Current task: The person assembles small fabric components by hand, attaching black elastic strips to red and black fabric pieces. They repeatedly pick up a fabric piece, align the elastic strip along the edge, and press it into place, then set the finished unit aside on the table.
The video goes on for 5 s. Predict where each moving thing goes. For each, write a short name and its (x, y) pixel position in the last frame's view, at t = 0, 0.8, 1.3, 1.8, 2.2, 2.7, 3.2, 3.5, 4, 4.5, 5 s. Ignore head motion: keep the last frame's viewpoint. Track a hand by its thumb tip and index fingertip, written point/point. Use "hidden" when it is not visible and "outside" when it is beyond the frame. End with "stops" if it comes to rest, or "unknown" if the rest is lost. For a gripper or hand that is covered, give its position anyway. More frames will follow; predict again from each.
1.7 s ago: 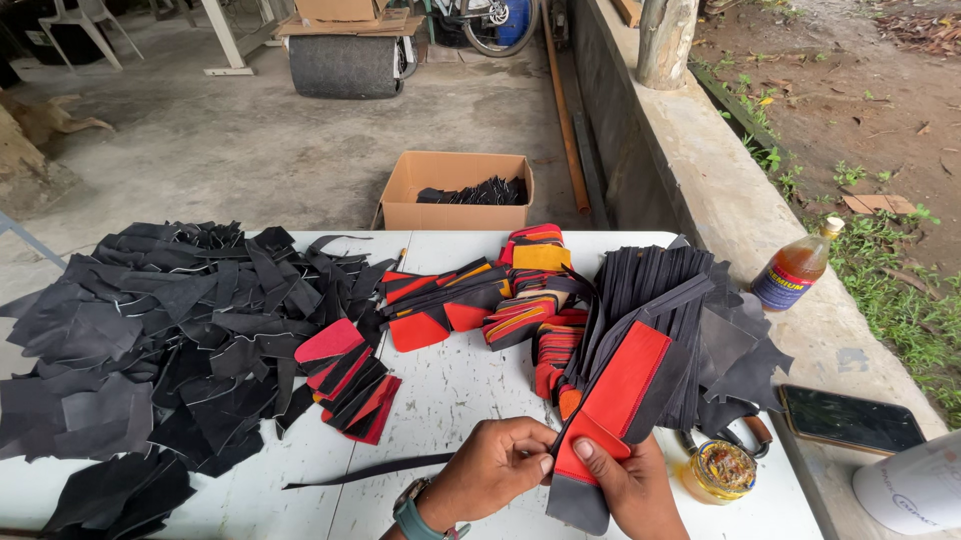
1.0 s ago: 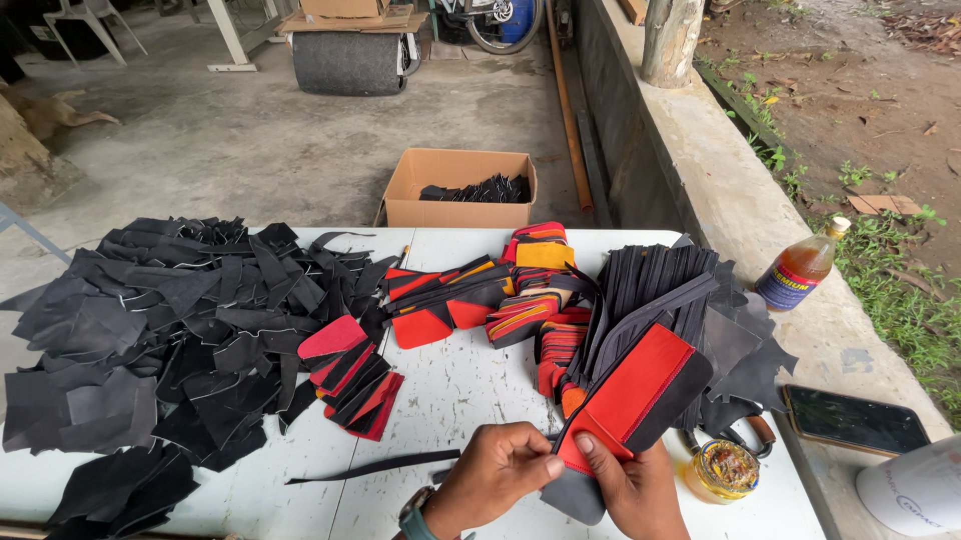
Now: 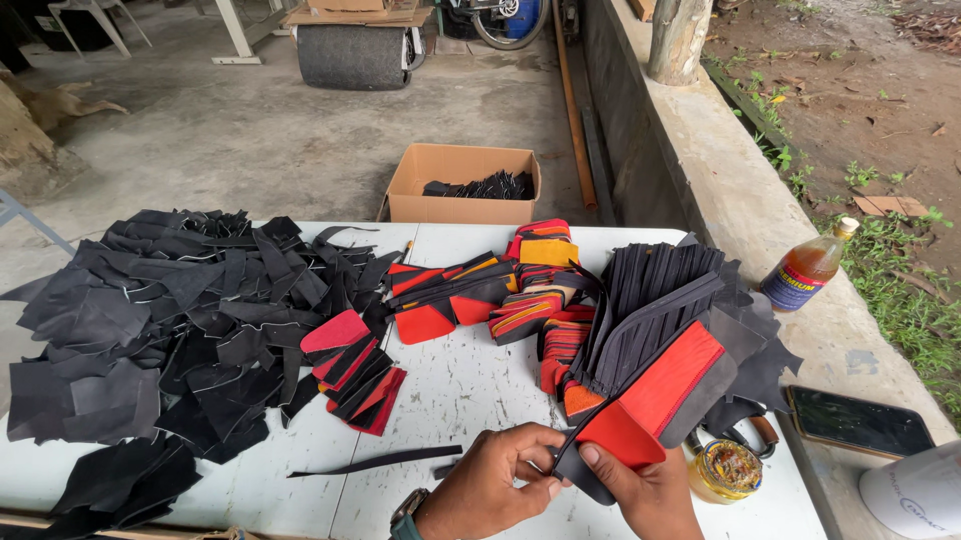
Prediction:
orange-red and black fabric assembly: (640, 415) (610, 423) (585, 438) (572, 442) (563, 469) (581, 451) (582, 451) (521, 488) (528, 496) (535, 497) (529, 502)
left hand: (554, 488)/(562, 445) (545, 467)/(527, 482) (548, 450)/(539, 459) (550, 439)/(544, 449) (563, 451)/(552, 454) (548, 469)/(553, 465) (553, 456)/(546, 458) (504, 480)/(504, 465) (512, 481)/(511, 465) (519, 480)/(520, 465) (521, 473)/(516, 468)
right hand: (590, 451)/(596, 431) (570, 460)/(567, 435) (553, 474)/(553, 441) (554, 488)/(550, 436) (575, 447)/(578, 440) (634, 392)/(631, 388) (620, 396)/(618, 392) (565, 482)/(555, 440) (547, 483)/(532, 463) (552, 483)/(537, 463) (544, 478)/(546, 472)

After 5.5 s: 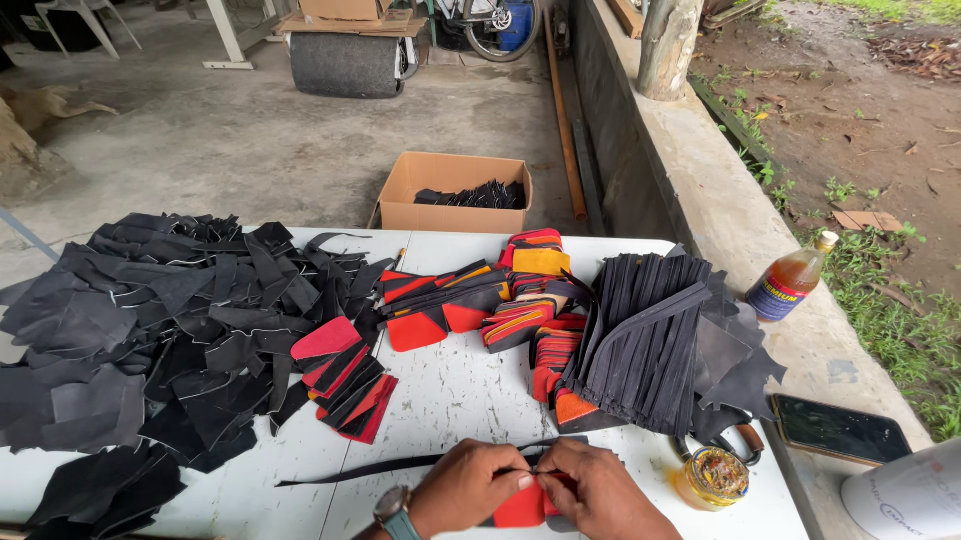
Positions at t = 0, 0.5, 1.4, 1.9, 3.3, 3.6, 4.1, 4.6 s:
orange-red and black fabric assembly: (533, 504) (551, 477) (512, 496) (504, 408) (460, 322) stops
stack of red and black fabric pieces: (345, 381) (345, 381) (345, 381) (345, 381) (356, 390) (412, 441) (401, 454) (431, 439)
black elastic strip: (368, 469) (368, 469) (368, 469) (368, 469) hidden (324, 471) (369, 480) (371, 461)
left hand: (526, 478)/(520, 476) (499, 460)/(491, 458) (500, 483)/(491, 482) (482, 393)/(482, 391) (345, 367)/(346, 364) (408, 430)/(405, 427) (397, 420)/(387, 419) (408, 427)/(405, 422)
right hand: (547, 482)/(548, 472) (569, 471)/(574, 465) (543, 493)/(546, 481) (599, 453)/(588, 434) (417, 452)/(393, 418) (483, 481)/(458, 452) (406, 456)/(400, 405) (426, 409)/(428, 409)

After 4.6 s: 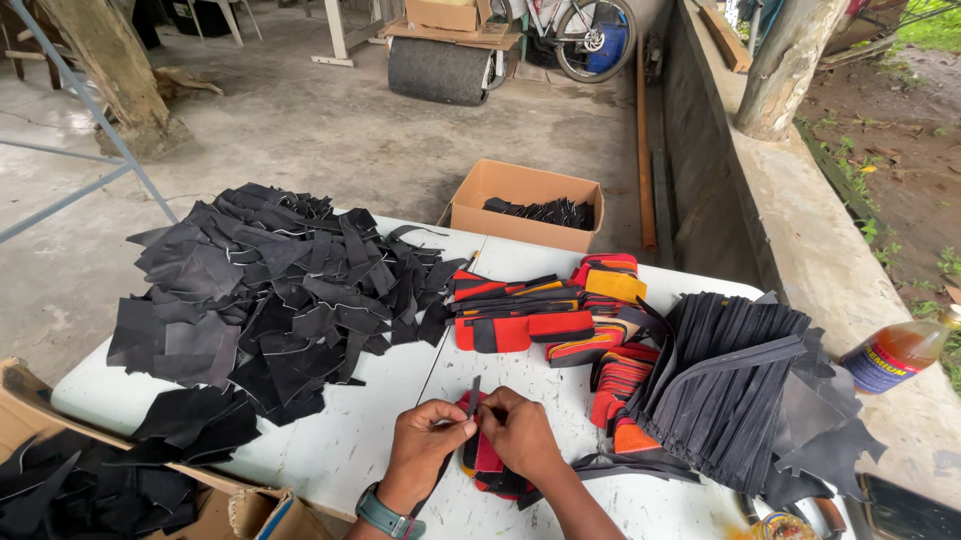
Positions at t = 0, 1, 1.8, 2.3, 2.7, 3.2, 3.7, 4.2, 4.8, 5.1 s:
black elastic strip: (451, 450) (646, 458) (630, 490) (644, 513) (650, 503) (656, 493) (661, 484) (645, 492) (643, 485) (664, 472)
crimson fabric piece with diagonal black panel: (488, 442) (620, 490) (613, 501) (601, 482) (600, 492) (593, 471) (624, 490) (620, 497) (610, 494) (638, 480)
left hand: (471, 425)/(468, 420) (583, 436)/(584, 437) (583, 475)/(598, 440) (601, 443)/(598, 443) (599, 443)/(585, 454) (595, 428)/(591, 440) (587, 481)/(607, 470) (579, 487)/(594, 479) (585, 474)/(580, 484) (581, 517)/(594, 490)
right hand: (489, 411)/(490, 411) (623, 473)/(623, 447) (618, 463)/(622, 464) (632, 471)/(623, 460) (658, 485)/(647, 494) (587, 490)/(591, 433) (615, 479)/(601, 435) (611, 483)/(598, 440) (593, 507)/(600, 451) (624, 490)/(623, 459)

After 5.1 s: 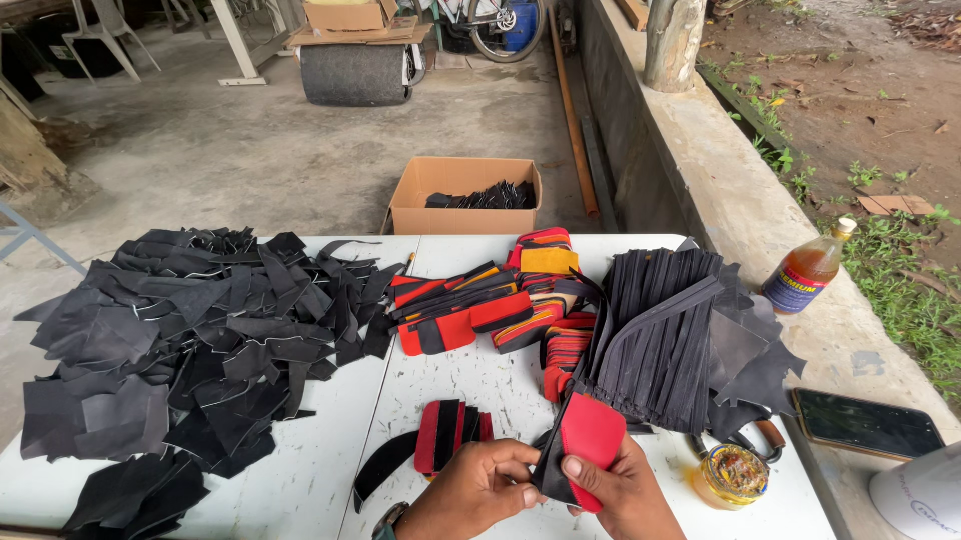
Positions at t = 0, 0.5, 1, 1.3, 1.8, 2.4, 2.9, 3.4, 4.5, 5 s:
black elastic strip: (547, 447) (550, 442) (545, 430) (541, 439) hidden hidden (500, 433) (392, 408) (562, 400) (566, 448)
crimson fabric piece with diagonal black panel: (583, 447) (584, 444) (576, 441) (571, 445) (561, 454) (532, 480) (516, 442) (408, 388) (589, 378) (598, 391)
crimson fabric piece with straight black panel: hidden hidden hidden hidden hidden hidden hidden hidden (566, 478) (583, 489)
left hand: (531, 496)/(542, 467) (530, 504)/(541, 461) (539, 468)/(543, 464) (533, 469)/(515, 485) (550, 423)/(552, 430) (534, 440)/(527, 443) (493, 445)/(485, 453) (390, 429)/(391, 429) (562, 389)/(561, 406) (570, 426)/(573, 430)
right hand: (572, 460)/(569, 429) (567, 456)/(568, 420) (557, 454)/(572, 404) (562, 452)/(569, 410) (545, 465)/(562, 404) (543, 434)/(544, 435) (520, 419)/(524, 417) (414, 450)/(430, 411) (571, 489)/(566, 459) (584, 454)/(589, 449)

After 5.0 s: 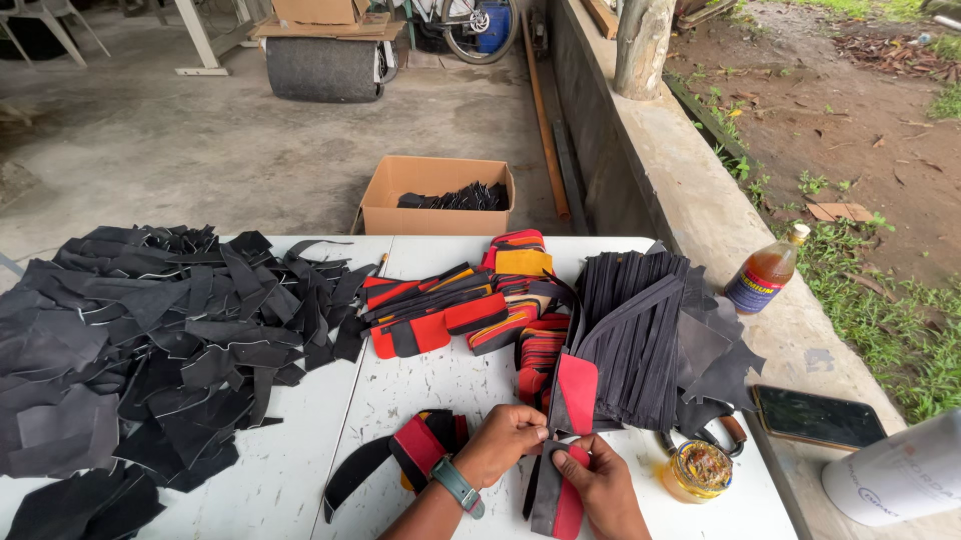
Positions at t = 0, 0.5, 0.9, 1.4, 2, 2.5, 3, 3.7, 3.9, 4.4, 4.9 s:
crimson fabric piece with diagonal black panel: (574, 395) (573, 400) (573, 402) (571, 395) (553, 399) (562, 398) (600, 422) (605, 407) (607, 403) stops
crimson fabric piece with straight black panel: (559, 492) (558, 495) (560, 496) (572, 492) (560, 487) (543, 498) (541, 505) (564, 494) stops
left hand: (545, 429)/(549, 434) (542, 438)/(547, 443) (543, 437)/(548, 444) (551, 428)/(553, 440) (529, 453)/(543, 441) (548, 460)/(537, 463) (549, 452)/(549, 448) (528, 476)/(546, 459) (527, 479)/(542, 451) (520, 479)/(538, 461) (520, 483)/(536, 465)
right hand: (559, 457)/(564, 452) (561, 456)/(568, 454) (564, 456)/(572, 454) (568, 466)/(568, 413) (554, 460)/(561, 410) (583, 444)/(568, 416) (546, 478)/(551, 427) (562, 466)/(559, 422) (561, 465)/(558, 426) stops

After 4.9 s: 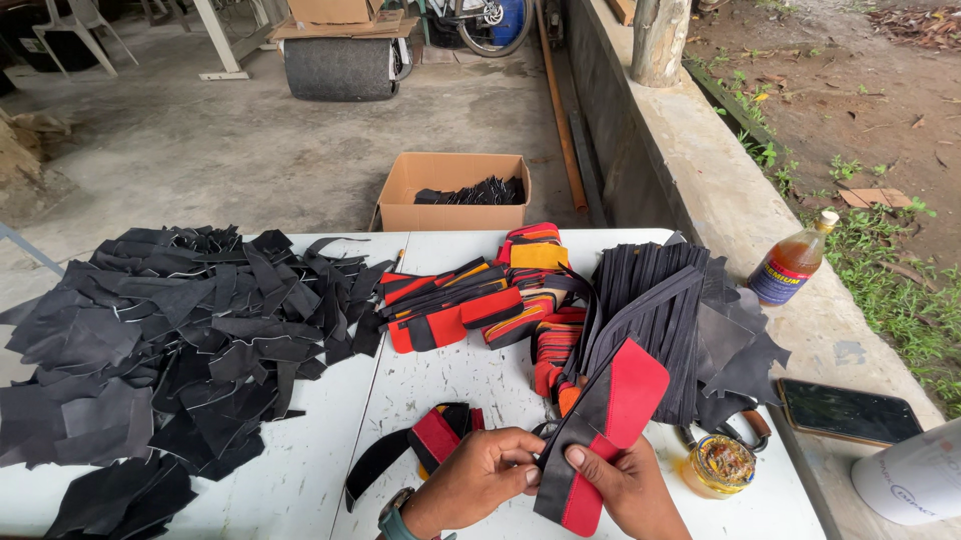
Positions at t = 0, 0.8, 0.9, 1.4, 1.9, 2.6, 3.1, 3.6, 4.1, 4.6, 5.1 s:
black elastic strip: (559, 429) (568, 428) (578, 422) (588, 412) (585, 411) (582, 409) (574, 417) (569, 429) (569, 429) (584, 415) (531, 364)
crimson fabric piece with diagonal black panel: (625, 390) (632, 392) (648, 384) (661, 393) (658, 407) (640, 408) (626, 409) (613, 424) (631, 423) (648, 403) (592, 379)
crimson fabric piece with straight black panel: (577, 478) (582, 475) (591, 465) (584, 460) (575, 459) (568, 469) (558, 488) (553, 498) (558, 492) (565, 468) (502, 389)
left hand: (533, 473)/(549, 455) (539, 484)/(542, 483) (538, 492)/(549, 480) (537, 492)/(543, 438) (533, 481)/(533, 421) (535, 475)/(522, 489) (543, 465)/(529, 474) (560, 448)/(546, 452) (552, 451)/(544, 449) (543, 462)/(526, 477) (462, 390)/(464, 384)
right hand: (573, 451)/(570, 424) (572, 468)/(579, 423) (585, 457)/(596, 410) (580, 453)/(591, 422) (573, 456)/(584, 432) (565, 464)/(578, 423) (561, 478)/(573, 425) (572, 486)/(569, 435) (569, 442)/(575, 423) (593, 421)/(595, 411) (622, 406)/(602, 408)

